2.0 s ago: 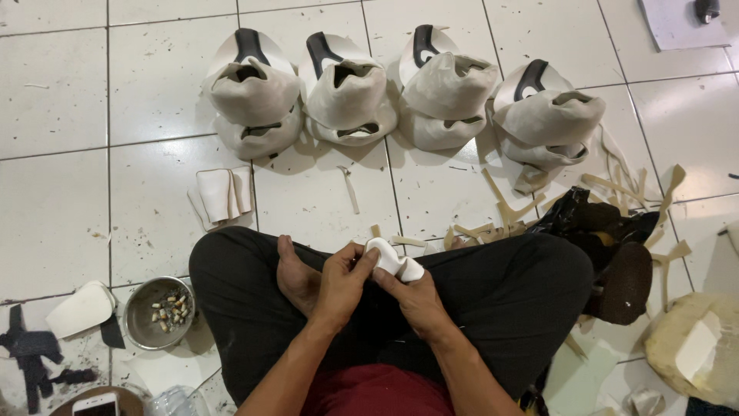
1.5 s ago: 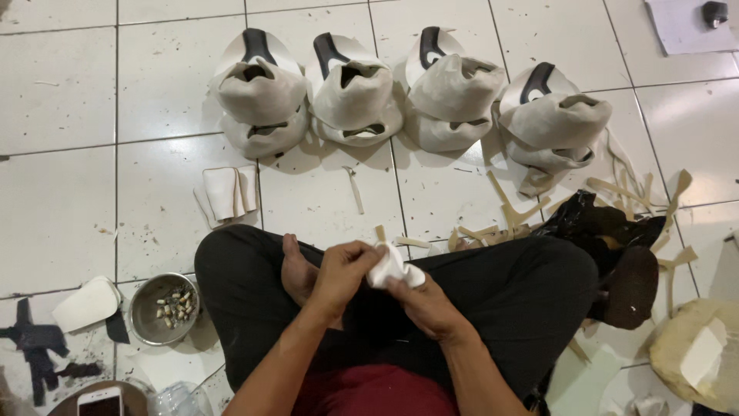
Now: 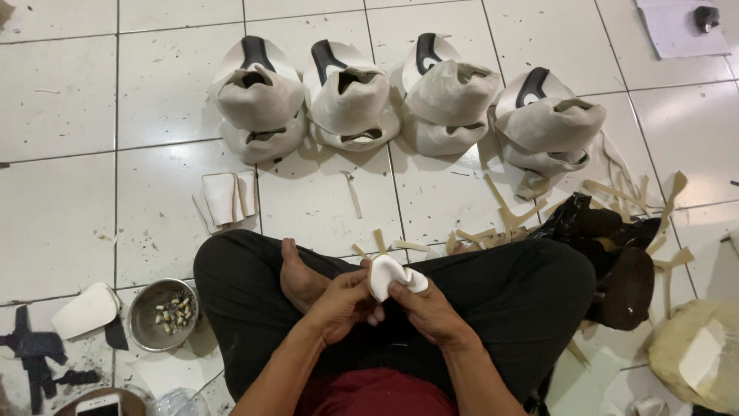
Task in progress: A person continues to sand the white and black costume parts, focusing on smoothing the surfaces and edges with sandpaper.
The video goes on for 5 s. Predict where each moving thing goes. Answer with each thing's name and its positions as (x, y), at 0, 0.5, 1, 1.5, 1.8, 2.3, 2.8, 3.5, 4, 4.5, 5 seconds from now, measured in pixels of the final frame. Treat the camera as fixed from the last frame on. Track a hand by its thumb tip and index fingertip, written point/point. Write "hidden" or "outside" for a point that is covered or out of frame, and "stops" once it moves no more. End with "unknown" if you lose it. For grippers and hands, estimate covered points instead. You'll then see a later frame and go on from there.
left hand: (381, 281)/(390, 293) (373, 275)/(372, 281) (375, 286)/(380, 284) (384, 279)/(385, 281) (381, 285)/(379, 287) (365, 274)/(378, 278) (375, 269)/(373, 280) (374, 266)/(369, 277) (371, 269)/(370, 274) (377, 272)/(372, 279) (370, 265)/(369, 280)
right hand: (391, 292)/(379, 290) (377, 296)/(382, 277) (387, 285)/(374, 267) (392, 284)/(378, 270) (396, 290)/(382, 273) (394, 285)/(382, 269) (369, 291)/(371, 287) (375, 295)/(374, 300) (380, 288)/(376, 298) (379, 305)/(381, 321) (393, 283)/(376, 288)

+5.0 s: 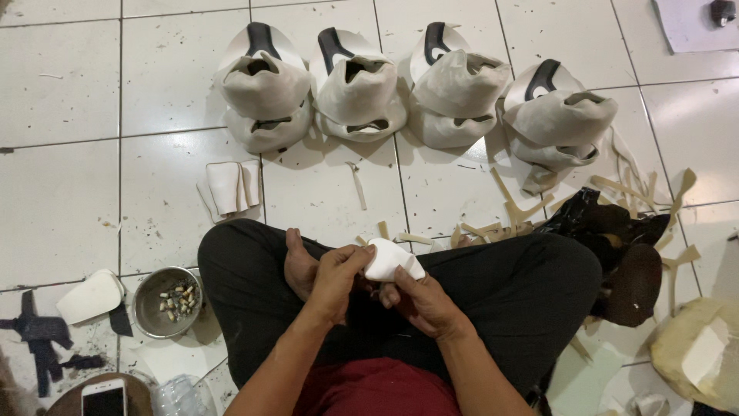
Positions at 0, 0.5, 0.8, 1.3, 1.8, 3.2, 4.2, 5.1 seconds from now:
white leather shoe tongue piece: (390, 260) (391, 266) (391, 261) (392, 265) (390, 268) (387, 281) (392, 273) (387, 277)
left hand: (375, 255)/(373, 270) (380, 260)/(377, 276) (378, 257)/(379, 263) (390, 280)/(388, 282) (386, 272)/(387, 277) (371, 275)/(368, 285) (375, 263)/(376, 271) (376, 262)/(375, 273)
right hand: (399, 274)/(381, 278) (395, 278)/(386, 296) (387, 274)/(378, 295) (404, 269)/(375, 255) (404, 272)/(372, 259) (369, 306)/(367, 296) (373, 287)/(373, 282) (373, 297)/(365, 292)

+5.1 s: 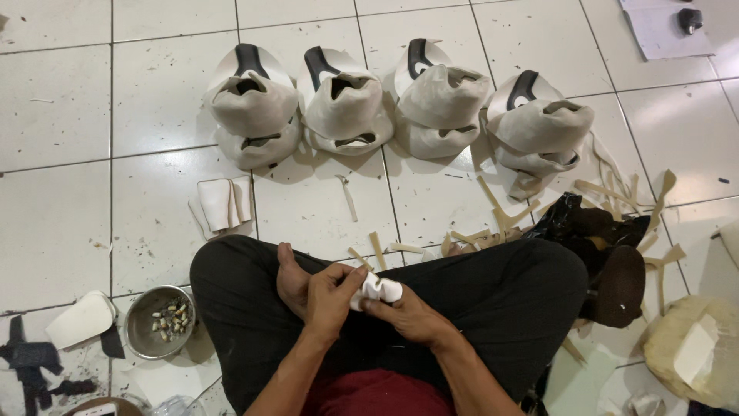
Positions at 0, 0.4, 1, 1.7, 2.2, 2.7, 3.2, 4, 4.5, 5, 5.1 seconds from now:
white leather shoe tongue piece: (378, 289) (375, 287) (373, 278) (372, 287) (374, 302) (381, 297) (385, 290) (377, 275) (380, 282) (375, 306) (373, 301)
left hand: (366, 274)/(366, 285) (368, 264)/(368, 280) (353, 264)/(353, 274) (372, 282)/(362, 283) (365, 282)/(375, 282) (376, 289)/(374, 290) (383, 300)/(383, 294) (370, 285)/(377, 276) (383, 300)/(369, 299) (358, 287)/(359, 295) (350, 285)/(348, 294)
right hand: (365, 309)/(357, 304) (365, 314)/(362, 306) (386, 310)/(377, 304) (379, 296)/(389, 288) (389, 288)/(385, 289) (396, 279)/(397, 294) (401, 274)/(400, 286) (384, 292)/(380, 287) (388, 293)/(383, 277) (379, 291)/(377, 297) (375, 288)/(380, 299)

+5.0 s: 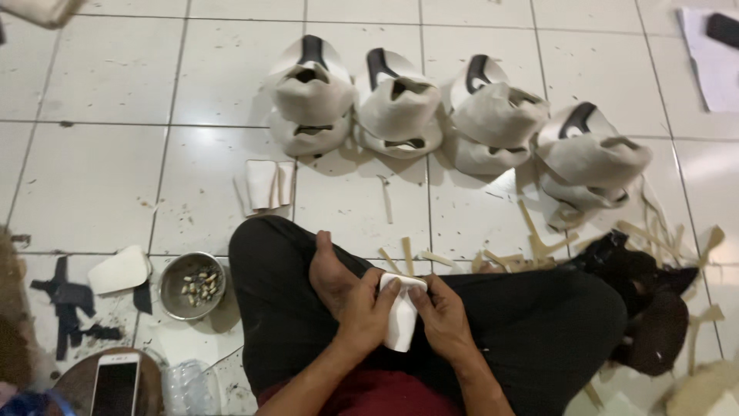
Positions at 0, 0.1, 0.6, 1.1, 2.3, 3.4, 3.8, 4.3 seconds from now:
white leather shoe tongue piece: (402, 310) (401, 304) (279, 179) (255, 175) (258, 180) stops
white leather shoe tongue piece: (118, 272) (118, 272) (118, 272) (118, 272) (118, 272) (125, 269) (141, 270) (289, 202)
left hand: (397, 287)/(395, 295) (389, 284)/(385, 292) (256, 154)/(260, 167) (248, 182)/(224, 172) (285, 210)/(280, 213) (160, 263)/(131, 255) (128, 276)/(128, 274) (267, 202)/(262, 197)
right hand: (415, 295)/(411, 300) (411, 291)/(414, 303) (409, 277)/(408, 285) (401, 276)/(400, 279) (433, 220)/(438, 206) (305, 240)/(377, 250) (516, 246)/(527, 250) (541, 286)/(550, 294)

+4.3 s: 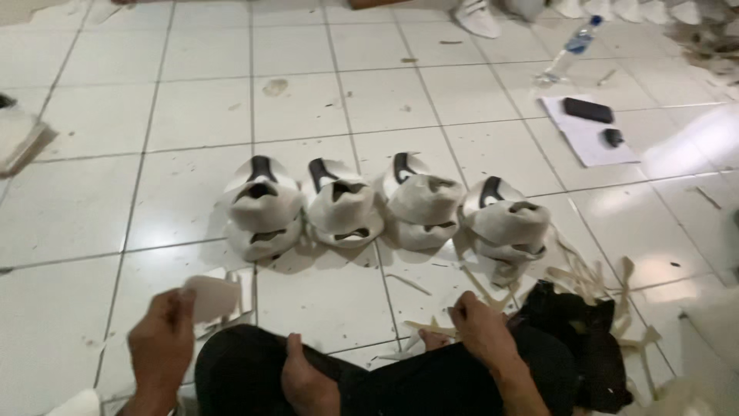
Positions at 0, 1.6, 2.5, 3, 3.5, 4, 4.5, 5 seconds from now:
white leather shoe tongue piece: (211, 298) (350, 333) (351, 343) (339, 356) (356, 351) (368, 350) (352, 376) (369, 369)
left hand: (188, 303)/(183, 300) (276, 327)/(275, 328) (303, 319)/(346, 331) (277, 315)/(354, 338) (350, 342)/(347, 349) (355, 353)/(351, 351) (362, 361)/(348, 360) (365, 363)/(352, 359)
right hand: (449, 315)/(458, 319) (378, 320)/(353, 319) (361, 352)/(347, 336) unknown

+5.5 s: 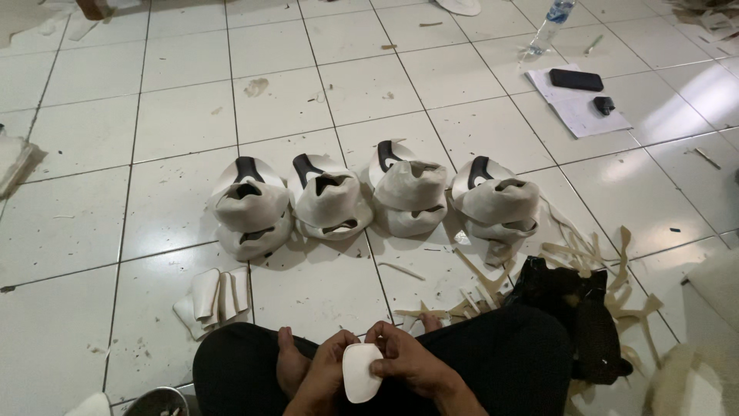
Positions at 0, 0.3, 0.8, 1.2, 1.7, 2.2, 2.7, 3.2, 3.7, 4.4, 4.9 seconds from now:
white leather shoe tongue piece: (361, 371) (367, 379) (368, 386) (360, 391) (364, 385) (366, 388) (361, 388) (372, 378) (373, 376) (372, 385) (361, 377)
left hand: (372, 364)/(357, 359) (371, 370)/(358, 366) (371, 386)/(362, 378) (319, 353)/(354, 377) (369, 373)/(357, 367) (370, 369)/(363, 369) (372, 365)/(362, 370) (377, 374)/(367, 361) (374, 367)/(373, 359) (376, 374)/(369, 358) (373, 365)/(360, 361)
right hand: (370, 372)/(372, 353) (373, 379)/(370, 357) (372, 387)/(374, 366) (371, 390)/(373, 371) (372, 386)/(367, 359) (366, 391)/(369, 368) (366, 387)/(367, 377) (368, 373)/(376, 365) (370, 367)/(378, 361) (375, 378)/(377, 367) (365, 381)/(379, 367)

